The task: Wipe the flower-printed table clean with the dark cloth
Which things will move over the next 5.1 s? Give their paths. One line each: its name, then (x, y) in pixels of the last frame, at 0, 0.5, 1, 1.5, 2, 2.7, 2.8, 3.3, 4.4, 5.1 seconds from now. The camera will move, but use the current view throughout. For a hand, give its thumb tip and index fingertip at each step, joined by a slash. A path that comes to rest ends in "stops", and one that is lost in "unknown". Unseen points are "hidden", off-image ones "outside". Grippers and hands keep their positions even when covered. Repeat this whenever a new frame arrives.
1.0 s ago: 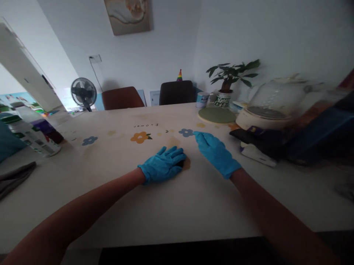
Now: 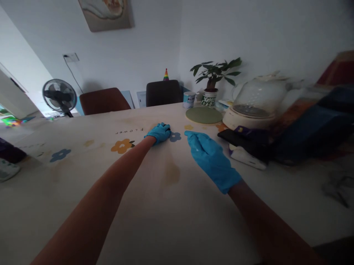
small dark cloth: (167, 131) (174, 167) (168, 157) (141, 126) (127, 130) (131, 181) (129, 183) (102, 142) (131, 131) (155, 180)
left hand: (170, 131)/(170, 129) (179, 179)/(180, 162) (169, 162)/(170, 152) (142, 125)/(141, 125) (128, 129)/(129, 129) (130, 188)/(137, 171) (128, 190)/(136, 173) (102, 145)/(103, 140) (131, 132)/(133, 130) (155, 189)/(162, 173)
right hand: (191, 137)/(182, 134) (176, 152)/(174, 138) (178, 156)/(175, 149) (175, 164)/(174, 155) (175, 164)/(175, 154) (174, 162)/(174, 150) (174, 162)/(174, 151) (175, 162)/(177, 151) (175, 162)/(177, 151) (177, 157)/(174, 148)

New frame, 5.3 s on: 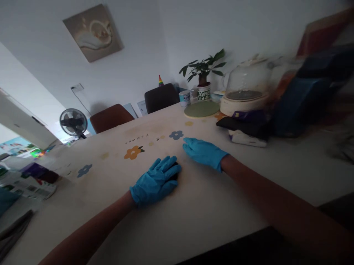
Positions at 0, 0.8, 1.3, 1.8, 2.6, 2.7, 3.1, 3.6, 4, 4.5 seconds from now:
small dark cloth: (174, 175) (145, 129) (170, 126) (182, 135) (189, 170) (186, 170) (124, 172) (71, 190) (86, 175) (141, 147)
left hand: (176, 182)/(179, 168) (147, 128)/(145, 130) (172, 124)/(169, 125) (184, 137)/(184, 131) (190, 177)/(192, 164) (186, 176)/(188, 164) (123, 176)/(124, 167) (72, 189)/(76, 194) (88, 175)/(91, 178) (142, 148)/(143, 148)
right hand: (184, 147)/(180, 140) (180, 152)/(176, 151) (181, 153)/(180, 155) (197, 136)/(193, 138) unknown

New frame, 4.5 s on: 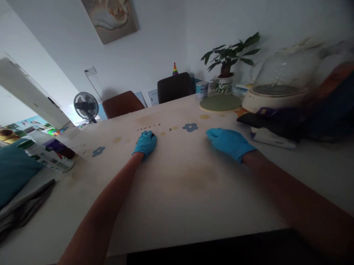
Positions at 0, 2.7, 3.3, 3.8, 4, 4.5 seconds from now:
small dark cloth: (153, 136) hidden (125, 129) (157, 119) (163, 124) (173, 158)
right hand: (212, 136)/(208, 140) (212, 139)/(207, 135) (211, 143)/(206, 139) (212, 143)/(205, 139) (211, 143)/(205, 138) (193, 149)/(192, 141)

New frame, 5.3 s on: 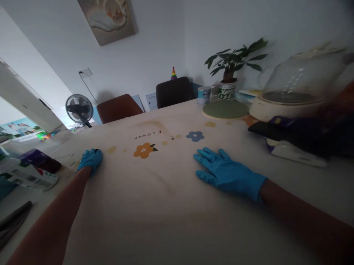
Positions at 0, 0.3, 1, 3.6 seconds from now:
small dark cloth: (97, 152) (117, 141) (185, 136) (184, 158)
left hand: (98, 150)/(97, 153) (118, 141)/(117, 142) (186, 138)/(186, 133) (180, 162)/(186, 156)
right hand: (196, 173)/(193, 156) (195, 173)/(192, 157) (196, 170)/(194, 153) (213, 149)/(210, 149)

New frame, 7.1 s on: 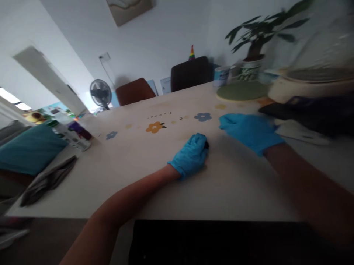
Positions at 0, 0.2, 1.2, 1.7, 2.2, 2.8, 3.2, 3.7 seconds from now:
small dark cloth: (206, 146) (207, 137) (146, 139) (108, 145) (169, 130) (205, 122) (159, 130) (116, 144)
left hand: (203, 150)/(206, 143) (203, 139)/(210, 133) (146, 143)/(148, 138) (110, 145)/(112, 148) (169, 130)/(170, 131) (216, 129)/(211, 122) (160, 133)/(162, 131) (118, 145)/(120, 143)

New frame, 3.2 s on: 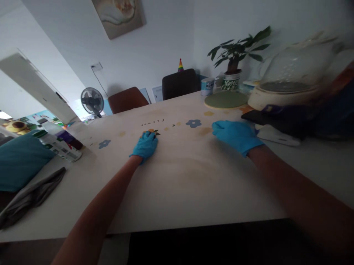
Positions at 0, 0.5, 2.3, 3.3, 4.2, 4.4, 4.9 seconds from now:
small dark cloth: (154, 137) (110, 152) (152, 121) (182, 140) (190, 118) (179, 113) (201, 119)
left hand: (155, 139)/(156, 137) (112, 153)/(113, 151) (154, 122)/(155, 124) (186, 150)/(188, 147) (192, 120)/(193, 117) (181, 113)/(178, 112) (202, 122)/(205, 120)
right hand: (216, 129)/(214, 132) (214, 129)/(212, 133) (218, 128)/(213, 128) (218, 128)/(214, 130) (220, 125)/(216, 129) (221, 125)/(217, 131) (231, 119)/(228, 124)

